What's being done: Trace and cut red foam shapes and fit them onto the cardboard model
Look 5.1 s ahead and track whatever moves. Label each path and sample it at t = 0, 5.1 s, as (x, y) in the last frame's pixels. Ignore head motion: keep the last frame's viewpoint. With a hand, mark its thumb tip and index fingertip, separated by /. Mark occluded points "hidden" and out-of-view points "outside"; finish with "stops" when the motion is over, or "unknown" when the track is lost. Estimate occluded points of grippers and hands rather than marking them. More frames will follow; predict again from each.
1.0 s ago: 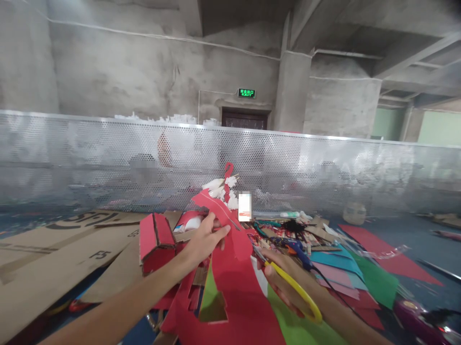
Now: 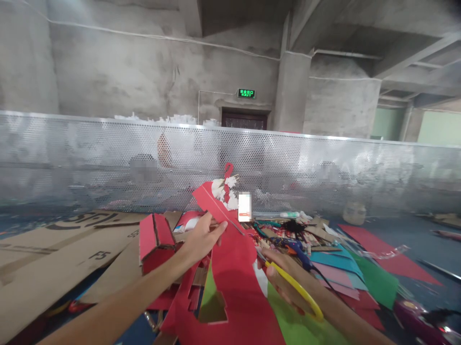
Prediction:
left hand: (228, 222)/(221, 226) (226, 224)/(219, 237)

